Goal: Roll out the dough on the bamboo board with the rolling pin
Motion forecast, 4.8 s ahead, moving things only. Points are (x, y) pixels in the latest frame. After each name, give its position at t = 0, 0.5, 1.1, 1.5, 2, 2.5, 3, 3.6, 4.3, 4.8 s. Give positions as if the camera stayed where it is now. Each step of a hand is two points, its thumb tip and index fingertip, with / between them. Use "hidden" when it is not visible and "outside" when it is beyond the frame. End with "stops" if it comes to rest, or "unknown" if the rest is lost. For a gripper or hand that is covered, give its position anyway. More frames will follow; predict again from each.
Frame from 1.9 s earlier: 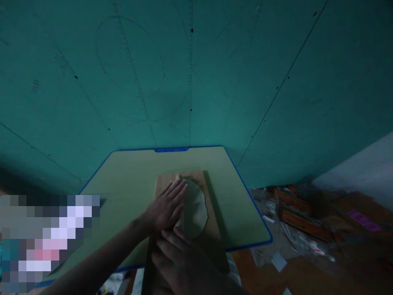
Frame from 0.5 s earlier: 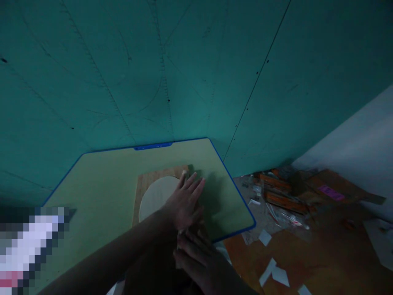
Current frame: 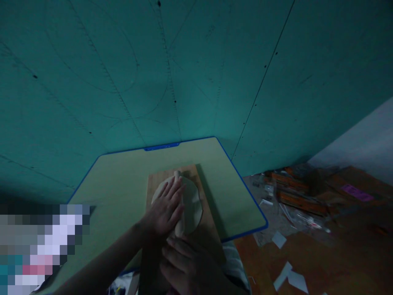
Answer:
wooden rolling pin: (179, 211) (191, 214) (200, 209) (177, 213) (201, 210) (166, 217) (179, 211) (172, 223) (175, 243) (168, 220)
left hand: (179, 204)/(187, 186) (197, 203)/(202, 190) (219, 203)/(216, 192) (175, 212)/(180, 192) (219, 208)/(220, 192) (165, 223)/(165, 197) (158, 217)/(160, 207) (165, 218)/(161, 195) (154, 258)/(161, 234) (153, 210)/(151, 199)
right hand: (162, 290)/(159, 265) (191, 281)/(180, 262) (216, 260)/(197, 244) outside/(156, 276) (219, 258)/(204, 246) (171, 262)/(173, 222) (208, 209)/(197, 205) (180, 203)/(177, 191) (192, 238)/(187, 216) (178, 196)/(177, 183)

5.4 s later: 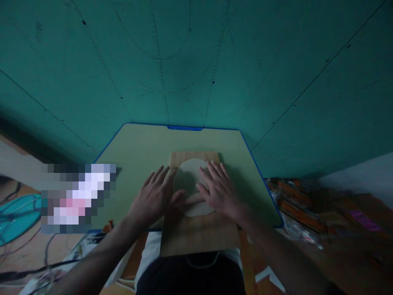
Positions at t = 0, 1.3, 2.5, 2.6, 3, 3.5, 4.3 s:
wooden rolling pin: (189, 200) (190, 197) (187, 172) (188, 176) (194, 199) (191, 193) (189, 207)
left hand: (181, 190)/(176, 171) (178, 182)/(172, 171) (177, 150)/(174, 152) (177, 156)/(175, 156) (188, 208)/(187, 186) (177, 187)/(179, 173) (170, 209)/(171, 188)
right hand: (197, 185)/(199, 168) (204, 185)/(204, 172) (198, 147)/(195, 147) (198, 153)/(196, 150) (204, 203)/(203, 182) (201, 199)/(202, 179) (203, 230)/(201, 200)

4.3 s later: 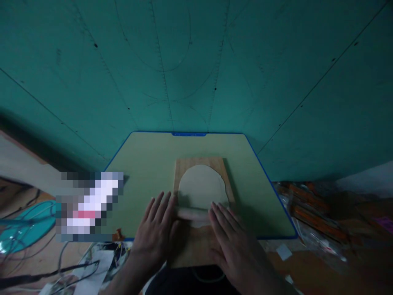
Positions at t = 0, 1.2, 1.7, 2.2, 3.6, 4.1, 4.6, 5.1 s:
wooden rolling pin: (195, 216) (188, 192) (189, 202) (201, 228) (203, 247) (203, 247) (205, 247) (196, 231)
left hand: (176, 218)/(176, 195) (175, 196)/(169, 178) (168, 220)/(170, 197) outside/(208, 275) unknown
right hand: (210, 239)/(206, 208) (190, 178)/(191, 166) (193, 190)/(191, 174) (216, 218)/(209, 199) (191, 211)/(187, 197) (192, 210)/(187, 196) (201, 201)/(190, 182) outside

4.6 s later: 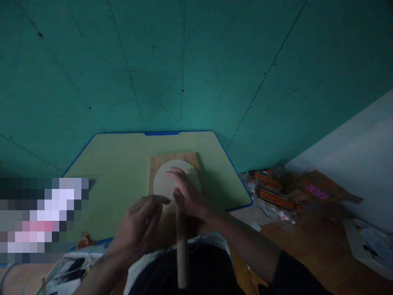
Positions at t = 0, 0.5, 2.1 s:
wooden rolling pin: (181, 227) (173, 217) (183, 222)
left hand: (166, 204)/(173, 195) (173, 194)/(184, 184) (186, 201)/(190, 184)
right hand: (176, 189)/(164, 174) outside/(155, 286) outside

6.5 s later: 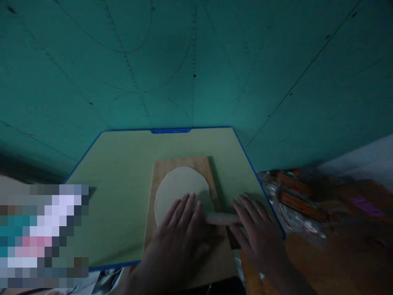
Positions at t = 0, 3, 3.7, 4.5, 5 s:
wooden rolling pin: (220, 219) (220, 196) (210, 182) (200, 191) (203, 194)
left hand: (206, 242)/(201, 206) (218, 203)/(203, 174) (211, 192)/(195, 169) (214, 219)/(203, 186) (215, 243)/(213, 213)
right hand: (233, 223)/(231, 202) (234, 199)/(227, 182) (216, 174)/(217, 160) (200, 170)/(192, 157) (211, 187)/(197, 170)

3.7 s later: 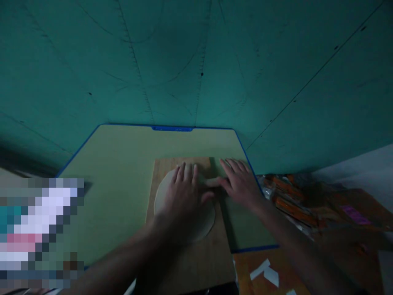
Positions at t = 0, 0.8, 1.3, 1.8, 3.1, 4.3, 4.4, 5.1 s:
wooden rolling pin: (212, 183) (202, 191) (205, 195) (194, 207) (172, 185) (156, 185) (153, 185) (164, 194)
left hand: (213, 193)/(198, 168) (216, 221)/(205, 187) (217, 246)/(215, 214) (191, 281)/(196, 244) (127, 263)/(139, 241) (144, 228)/(142, 206) (141, 225)/(138, 205) (137, 210)/(151, 191)
right hand: (219, 175)/(220, 161) (203, 170)/(195, 156) (213, 188)/(200, 170) (201, 189)/(185, 183) (147, 181)/(147, 170) (125, 182)/(127, 165) (118, 177)/(121, 162) (177, 172)/(176, 163)

